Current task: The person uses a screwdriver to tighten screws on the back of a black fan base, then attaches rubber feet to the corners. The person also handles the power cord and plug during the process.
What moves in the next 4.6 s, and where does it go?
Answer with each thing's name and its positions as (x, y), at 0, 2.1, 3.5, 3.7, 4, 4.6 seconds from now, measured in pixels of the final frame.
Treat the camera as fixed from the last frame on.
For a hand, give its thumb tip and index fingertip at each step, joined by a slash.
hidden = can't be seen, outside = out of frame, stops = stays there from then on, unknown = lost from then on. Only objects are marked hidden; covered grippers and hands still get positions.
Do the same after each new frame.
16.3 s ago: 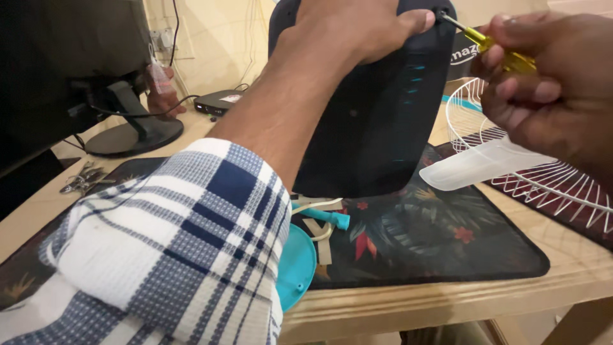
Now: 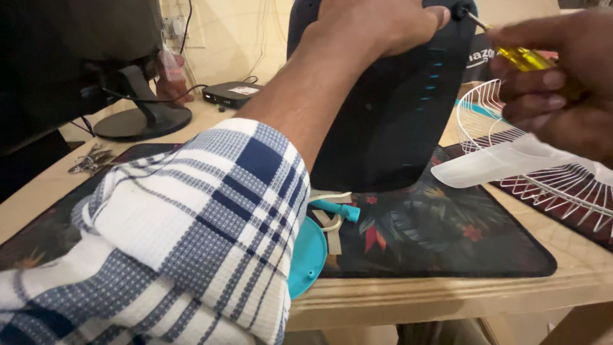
yellow-handled screwdriver: (525, 58) (429, 173) (403, 206) (400, 205) (393, 200) (393, 200)
black rubber foot: hidden hidden (186, 198) (179, 195) (189, 174) (229, 93)
right hand: (515, 27)/(502, 50) (431, 188)/(436, 180) (381, 204)/(385, 189) (371, 205)/(373, 194) (344, 194)/(342, 187) (345, 127)/(337, 124)

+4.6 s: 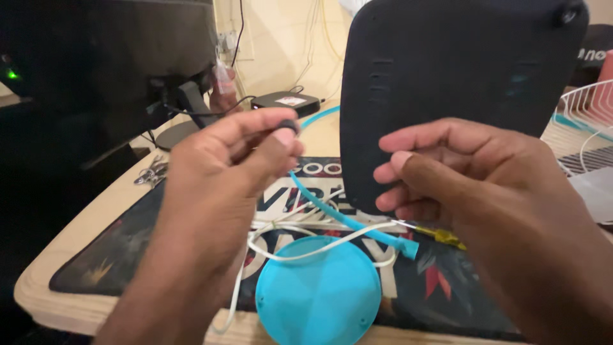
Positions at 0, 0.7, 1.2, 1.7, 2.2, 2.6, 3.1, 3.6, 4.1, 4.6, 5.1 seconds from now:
black rubber foot: (288, 127) (442, 121) (459, 128) (463, 152) (470, 150) (470, 146) (464, 159) (472, 163) (476, 168) (477, 178) (466, 169)
small silver screw: hidden hidden hidden hidden hidden hidden (479, 153) (480, 167) (482, 175) hidden hidden
left hand: (291, 139)/(296, 123) (445, 128)/(451, 106) (458, 137)/(462, 117) (462, 155)/(469, 142) (457, 163)/(468, 140) (461, 154)/(474, 131) (454, 162)/(457, 145) (459, 167)/(461, 152) (465, 174)/(469, 158) (455, 170)/(472, 165) (459, 178)/(463, 160)
right hand: (409, 161)/(398, 155) (463, 130)/(453, 120) (478, 141)/(470, 131) (498, 156)/(479, 158) (548, 127)/(523, 118) (512, 132)/(484, 125) (485, 157)/(487, 148) (495, 174)/(491, 166) (498, 184)/(499, 180) (486, 189)/(481, 180) (476, 178)/(478, 173)

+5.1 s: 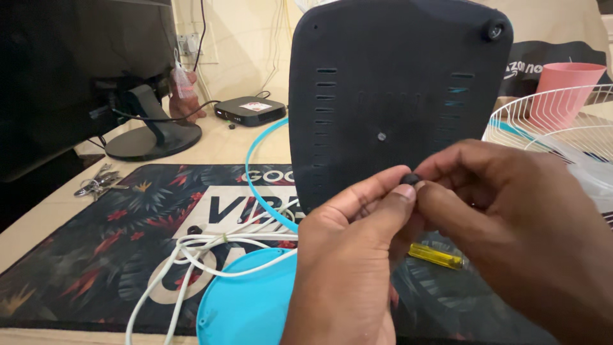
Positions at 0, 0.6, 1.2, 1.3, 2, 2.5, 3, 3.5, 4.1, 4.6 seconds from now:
yellow-handled screwdriver: (427, 254) (427, 254) (427, 254) (427, 254) (427, 254) (427, 254) (427, 254) (427, 254) (427, 254) (413, 252)
black fan base: (395, 108) (395, 108) (384, 115) (383, 117) (392, 118) (393, 117) (390, 120) (400, 120) (402, 113) (402, 113)
black rubber foot: (411, 180) (414, 77) (374, 42) (360, 31) (340, 26) (340, 21) (339, 17) (344, 22) (337, 21) (331, 22)
small silver screw: hidden (417, 81) (373, 48) (356, 37) (342, 31) (342, 25) (343, 24) (344, 22) (339, 23) (333, 24)
left hand: (403, 191)/(408, 172) (303, 67)/(253, 11) (331, 50)/(321, 3) (332, 45)/outside (338, 43)/(324, 5) (339, 44)/outside (342, 46)/outside (340, 33)/(336, 0) (330, 33)/(325, 9) (323, 35)/(321, 12)
right hand: (421, 189)/(424, 184) (422, 77)/(406, 102) (376, 50)/(379, 56) (366, 45)/(370, 46) (352, 30)/(354, 28) (345, 23)/(354, 22) (344, 15)/(366, 15) (351, 23)/(384, 38) (398, 209)/(417, 208) (423, 260)/(422, 241)

